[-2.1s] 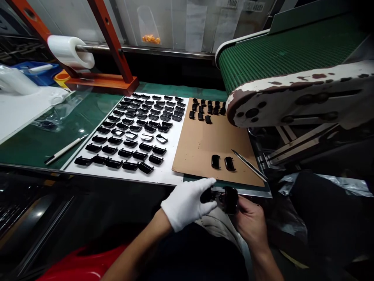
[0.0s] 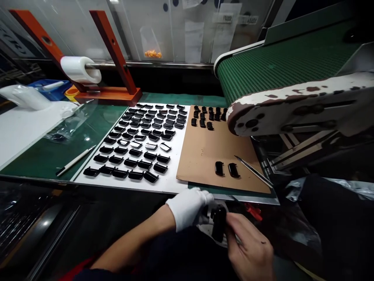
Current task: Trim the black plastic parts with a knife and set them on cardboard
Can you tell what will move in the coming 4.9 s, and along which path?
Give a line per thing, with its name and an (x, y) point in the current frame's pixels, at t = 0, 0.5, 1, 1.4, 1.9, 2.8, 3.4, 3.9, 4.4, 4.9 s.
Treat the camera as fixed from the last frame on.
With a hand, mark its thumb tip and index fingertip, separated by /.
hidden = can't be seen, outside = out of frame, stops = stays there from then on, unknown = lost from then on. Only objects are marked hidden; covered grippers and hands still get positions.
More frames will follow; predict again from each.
craft knife with pale handle: (254, 172) (254, 172) (254, 172) (254, 172) (254, 172) (254, 172) (248, 165) (213, 205) (257, 220) (263, 218)
glossy black plastic part: (206, 209) (196, 169) stops
glossy black plastic part: (219, 224) (219, 210) (207, 215) (199, 267) (196, 258) (199, 212) (161, 214) (182, 216) (192, 230) (196, 233)
small black plastic sprue: (225, 223) (233, 221) (218, 215) (210, 266) hidden hidden hidden hidden hidden hidden
left hand: (207, 219)/(212, 204) (216, 231)/(222, 181) (216, 221)/(213, 208) outside/(206, 246) (211, 280)/(206, 235) (209, 228)/(207, 194) (179, 221)/(169, 189) (195, 232)/(185, 189) (211, 251)/(195, 195) (215, 251)/(199, 197)
right hand: (232, 227)/(220, 221) (230, 210)/(224, 222) (220, 213)/(215, 205) (210, 260)/(207, 263) (208, 252)/(201, 251) unknown

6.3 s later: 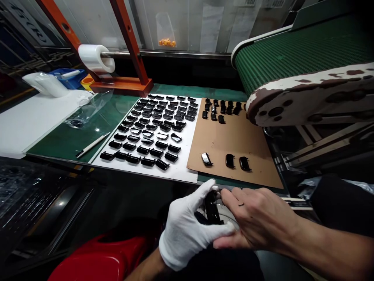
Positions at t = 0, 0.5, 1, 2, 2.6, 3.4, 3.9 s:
craft knife with pale handle: (283, 199) (278, 198) (265, 202) (259, 230) (306, 197) (288, 186) (286, 200)
glossy black plastic part: (206, 159) (206, 159) (206, 159) (206, 159) (208, 159) (229, 191) (236, 205)
glossy black plastic part: (212, 209) (211, 208) (211, 205) (224, 207) (272, 172) (263, 166) (263, 166)
left hand: (230, 225)/(211, 181) (230, 223)/(209, 180) (230, 221)/(210, 180) (230, 217)/(234, 181) (215, 170)/(214, 148) (244, 213)/(226, 160) (251, 234)/(238, 170)
right hand: (214, 246)/(229, 208) (215, 244)/(229, 210) (216, 241)/(228, 216) (231, 214)/(226, 217) (279, 172)/(280, 181) (231, 224)/(246, 193) (229, 235)/(244, 200)

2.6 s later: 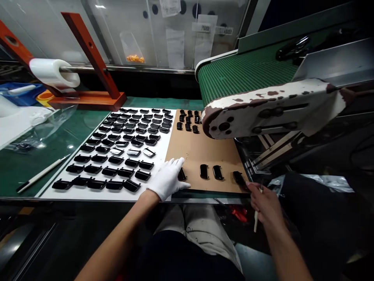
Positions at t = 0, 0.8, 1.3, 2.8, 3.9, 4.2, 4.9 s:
craft knife with pale handle: (257, 211) (230, 214) (230, 225) (259, 224) hidden hidden (254, 252)
glossy black plastic part: (182, 174) (192, 213) (194, 232) hidden hidden hidden hidden
glossy black plastic part: (240, 180) (233, 175) stops
left hand: (188, 185)/(186, 162) (205, 238)/(187, 179) (210, 264)/(192, 193) (205, 231)/(192, 190) (156, 215)/(171, 257) (179, 226)/(184, 266) (214, 257)/(218, 254)
right hand: (244, 181)/(249, 188) (186, 259)/(209, 212) (183, 274)/(208, 221) (191, 265)/(210, 231) unknown

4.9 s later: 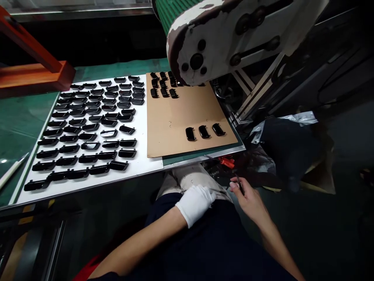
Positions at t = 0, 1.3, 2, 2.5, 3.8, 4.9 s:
craft knife with pale handle: (240, 186) (221, 185) (215, 180) (210, 179) (263, 183) (262, 180)
glossy black plastic part: hidden (200, 200) (195, 202) (190, 205) (197, 207) (196, 204)
left hand: (209, 200)/(212, 197) (212, 224)/(207, 175) (210, 226)/(201, 169) (208, 226)/(194, 178) (215, 215)/(203, 180) (212, 215)/(204, 181)
right hand: (232, 183)/(231, 182) (202, 191)/(204, 192) (194, 190)/(194, 186) (213, 180)/(210, 190) (193, 250)/(213, 197) (193, 247)/(211, 196)

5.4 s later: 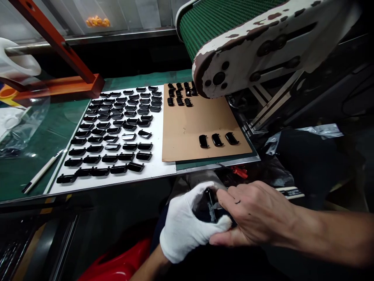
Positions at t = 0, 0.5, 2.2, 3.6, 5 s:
craft knife with pale handle: (279, 190) (224, 211) hidden (217, 117) (217, 117)
glossy black plastic part: (211, 206) (203, 200) (185, 139) (190, 144) (195, 161)
left hand: (225, 217)/(219, 187) (218, 227)/(206, 177) (189, 148)/(184, 135) (197, 161)/(184, 118) (205, 179)/(189, 128)
right hand: (212, 240)/(229, 207) (198, 241)/(220, 216) unknown

